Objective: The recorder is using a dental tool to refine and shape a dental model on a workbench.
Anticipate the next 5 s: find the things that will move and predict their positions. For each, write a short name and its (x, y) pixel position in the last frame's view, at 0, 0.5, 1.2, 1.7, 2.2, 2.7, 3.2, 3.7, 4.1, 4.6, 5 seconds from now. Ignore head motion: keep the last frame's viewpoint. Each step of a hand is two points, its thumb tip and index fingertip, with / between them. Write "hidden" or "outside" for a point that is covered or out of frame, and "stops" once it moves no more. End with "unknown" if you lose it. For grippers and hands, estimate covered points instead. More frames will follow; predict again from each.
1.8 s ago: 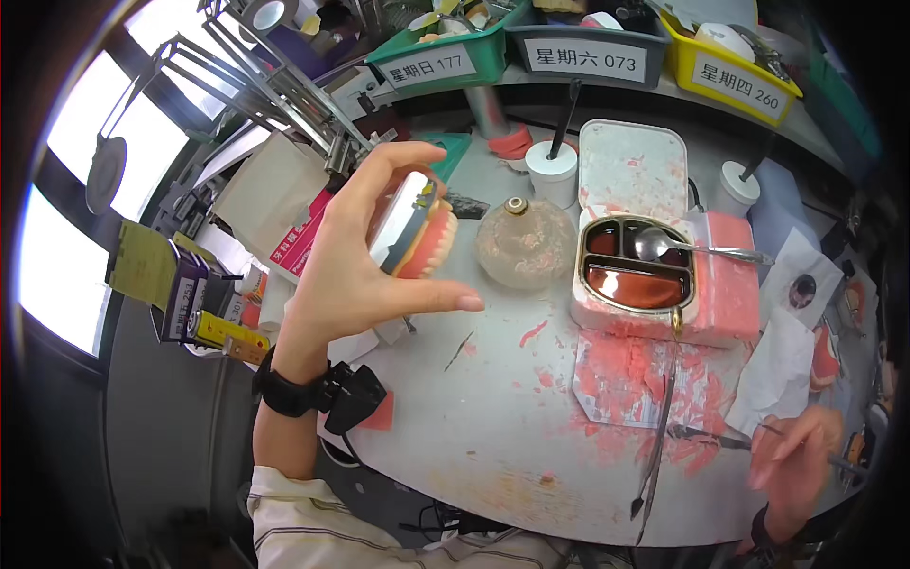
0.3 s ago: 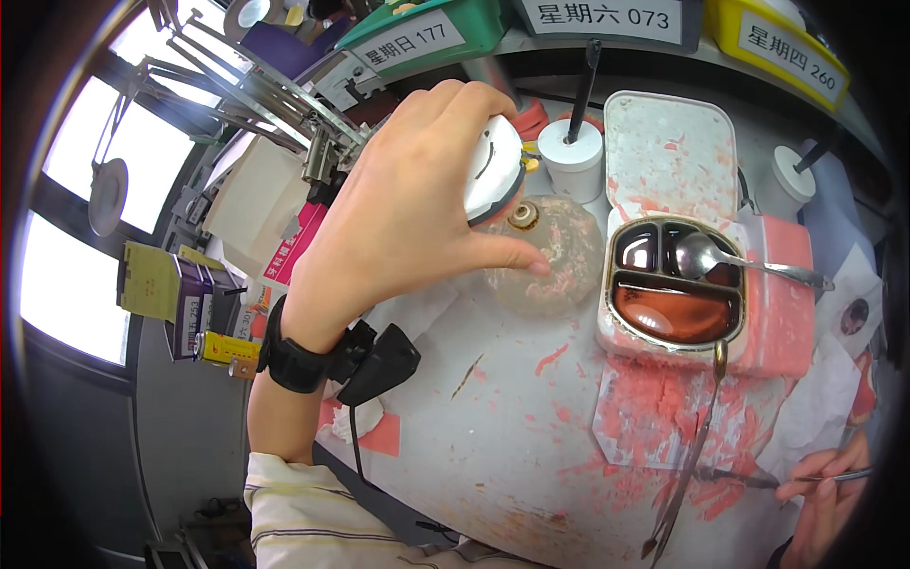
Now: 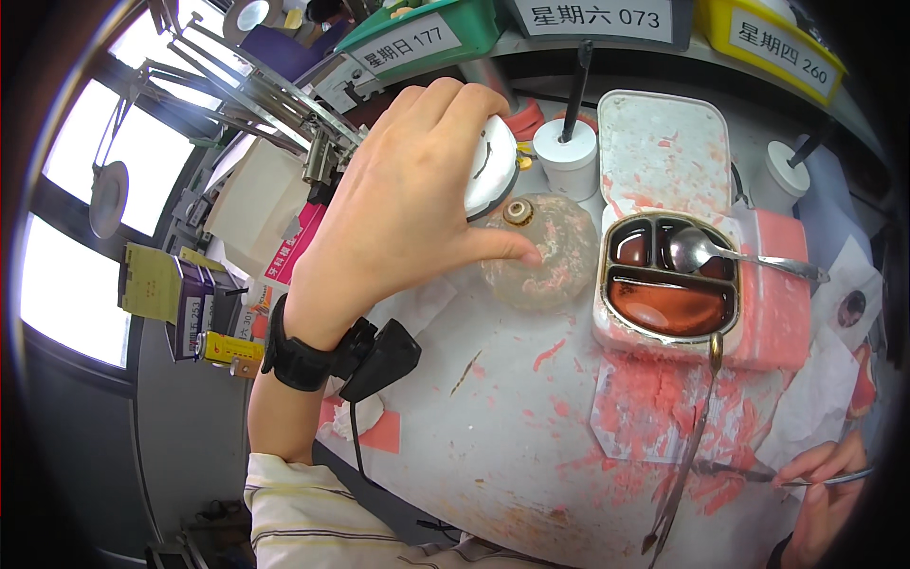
wax denture model on metal articulator: (488, 168) (456, 246) (456, 444) (586, 548) (580, 532) (595, 537) (586, 533) (587, 534) (588, 537) (589, 534) (565, 517)
slim metal dental carving tool: (835, 479) (851, 452) (884, 343) hidden hidden outside outside outside outside hidden hidden
left hand: (521, 250)/(500, 113) (503, 301)/(489, 164) (283, 398)/(462, 338) outside/(607, 509) outside/(604, 488) (642, 565)/(614, 505) outside/(607, 497) (642, 562)/(605, 503) (642, 566)/(605, 505) outside/(597, 497) (629, 544)/(573, 478)
right hand: (810, 484)/(811, 468) (821, 451)/(823, 442) (857, 303)/(863, 296) (741, 555)/(745, 550) outside outside outside outside outside outside outside

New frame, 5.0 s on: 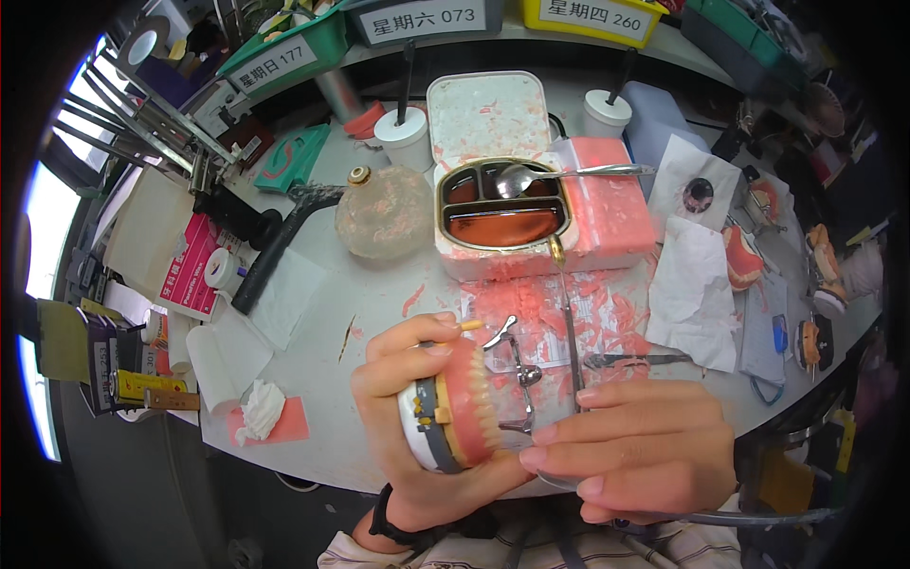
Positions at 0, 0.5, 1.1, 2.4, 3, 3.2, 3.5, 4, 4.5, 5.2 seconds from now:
wax denture model on metal articulator: (454, 408) (455, 399) (446, 385) (269, 202) (336, 148) (341, 152) (300, 181) (277, 352) (475, 417) (479, 404)
slim metal dental carving tool: (704, 516) (653, 451) (616, 435) (733, 400) (712, 390) (718, 387) (767, 336) (756, 210) (785, 271) (728, 416)
left hand: (540, 431)/(435, 353) (528, 425)/(411, 335) (516, 432)/(393, 331) (327, 244)/(274, 158) (376, 214)/(339, 119) (376, 217)/(344, 117) (346, 243)/(308, 132) (160, 406)/(245, 244) (572, 483)/(442, 324) (579, 442)/(464, 341)
right hand: (558, 499)/(573, 478) (540, 466)/(576, 436) (540, 401)/(573, 384) (655, 404)/(661, 387) (633, 383)/(637, 368) (639, 389)/(642, 378) (684, 324)/(694, 318) (700, 192)/(705, 190) (695, 269)/(697, 261) (591, 435)/(600, 421)

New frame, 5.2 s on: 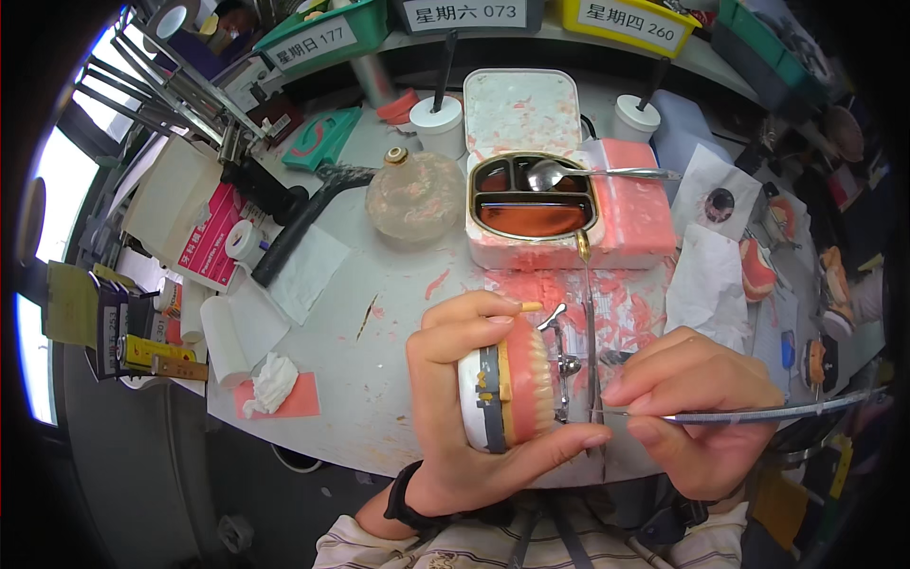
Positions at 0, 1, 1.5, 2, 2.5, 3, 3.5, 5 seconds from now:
wax denture model on metal articulator: (509, 388) (520, 392) (514, 386) (515, 373) (529, 396) stops
slim metal dental carving tool: (746, 415) (739, 438) (800, 444) (773, 432) (744, 418) (711, 462) (700, 456) (699, 453)
left hand: (599, 435)/(503, 323) (600, 441)/(510, 333) (606, 433)/(504, 318) (602, 414)/(506, 294) (611, 436)/(534, 333) (576, 428)/(532, 340) (595, 432)/(536, 345) (598, 435)/(536, 352)
right hand: (616, 426)/(628, 411) (628, 452)/(644, 434) outside/(662, 568) (685, 561)/(707, 555) (614, 454)/(623, 430) (601, 444)/(605, 427) (592, 443)/(593, 428) (589, 450)/(596, 433)

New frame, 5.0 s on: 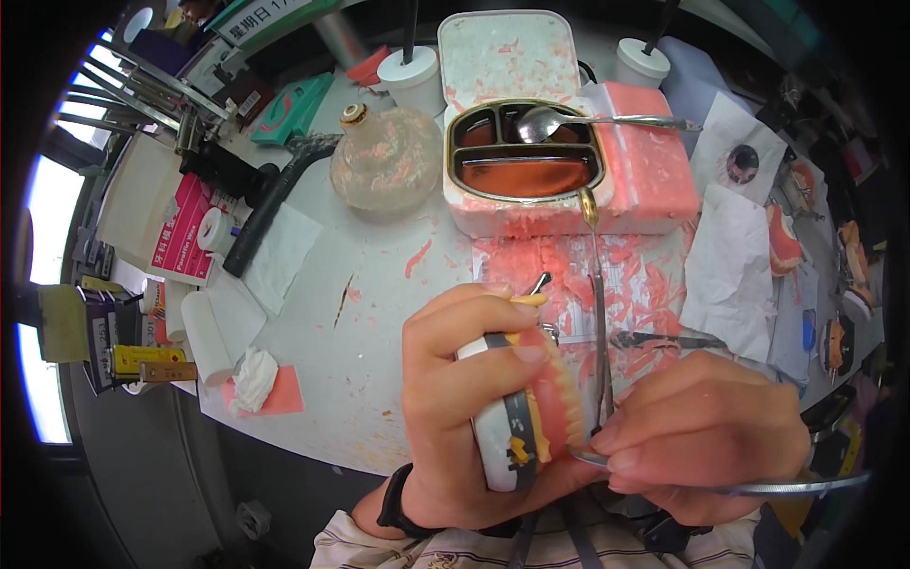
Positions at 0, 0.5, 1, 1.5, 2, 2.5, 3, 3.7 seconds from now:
slim metal dental carving tool: (732, 488) (731, 481) (727, 502) (723, 498) (757, 469) (734, 501) (698, 513) (729, 507)
left hand: (612, 449)/(534, 356) (604, 464)/(510, 347) (606, 459)/(545, 374) (598, 453)/(545, 373) (606, 462)/(534, 375) (600, 455)/(537, 378) (601, 446)/(542, 368) (598, 447)/(558, 398)
right hand: (600, 471)/(611, 462) (621, 470)/(641, 447) (608, 473)/(618, 471) (605, 475)/(613, 470) (639, 485)/(662, 465) (600, 473)/(608, 470) (602, 464)/(621, 458) (604, 473)/(613, 470)

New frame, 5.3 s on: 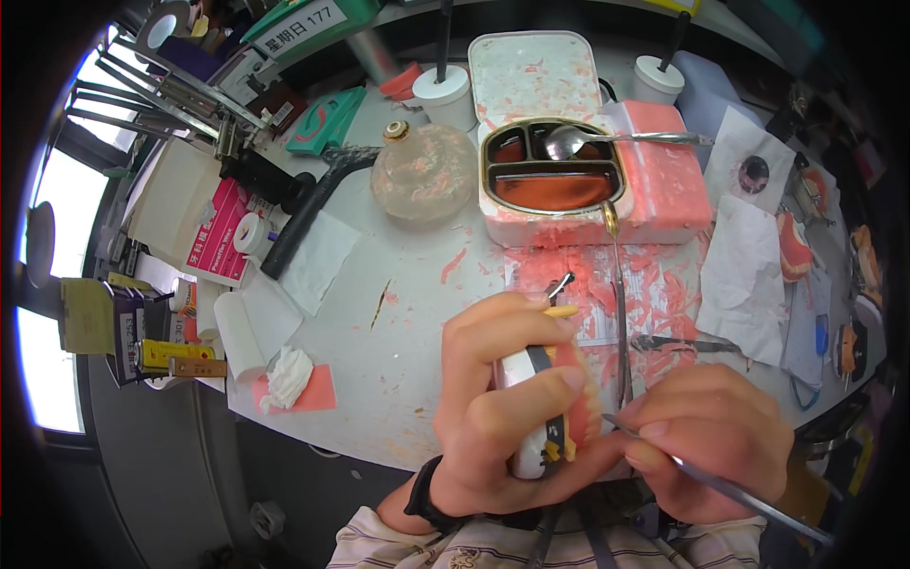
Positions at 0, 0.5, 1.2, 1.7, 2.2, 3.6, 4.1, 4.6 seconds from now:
wax denture model on metal articulator: (559, 413) (542, 412) (547, 406) (532, 407) (542, 402) (555, 395) (562, 400) (564, 397)
slim metal dental carving tool: (718, 484) (737, 473) (724, 474) (745, 444) (752, 437) (748, 438) (734, 467) (708, 483)
left hand: (612, 426)/(575, 372) (611, 442)/(557, 382) (613, 428)/(570, 375) (613, 437)/(554, 372) (613, 428)/(557, 360) (613, 420)/(580, 364) (608, 424)/(590, 370) (616, 417)/(592, 371)
right hand: (611, 443)/(641, 425) (619, 460)/(636, 442) (608, 448)/(620, 433) (640, 458)/(656, 426) (645, 462)/(664, 429) (638, 447)/(661, 427) (615, 438)/(633, 428) (631, 426)/(643, 414)

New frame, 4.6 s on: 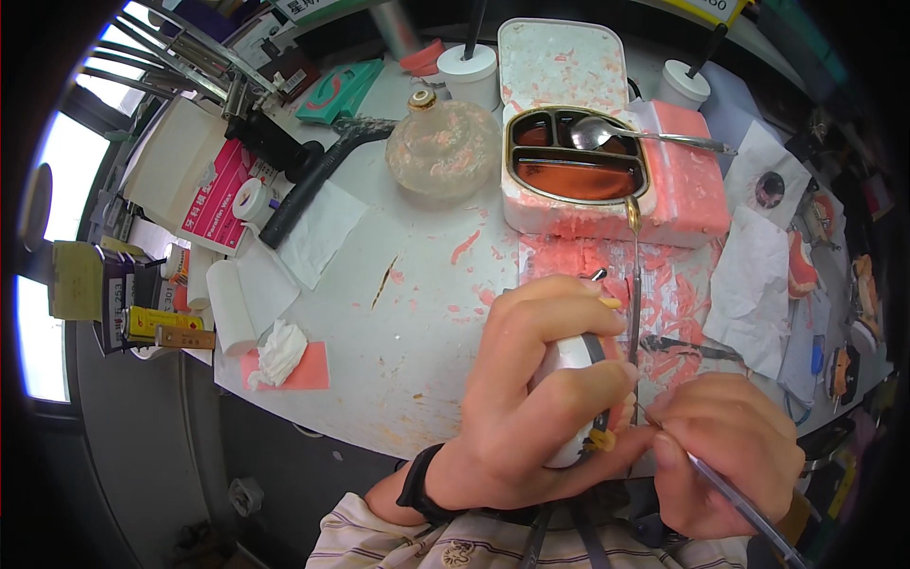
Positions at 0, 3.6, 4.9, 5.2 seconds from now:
wax denture model on metal articulator: (587, 395) (341, 213) (599, 396) (591, 402)
slim metal dental carving tool: (725, 491) (831, 386) (739, 417) (743, 415)
creased white tissue sheet: (748, 289) (770, 316) (664, 318) (665, 318)
left hand: (634, 420)/(625, 371) (404, 288)/(243, 148) (636, 461)/(563, 372) (633, 471)/(537, 362)
right hand: (653, 430)/(669, 419) (794, 302)/(794, 308) (675, 406)/(689, 390) (685, 402)/(686, 387)

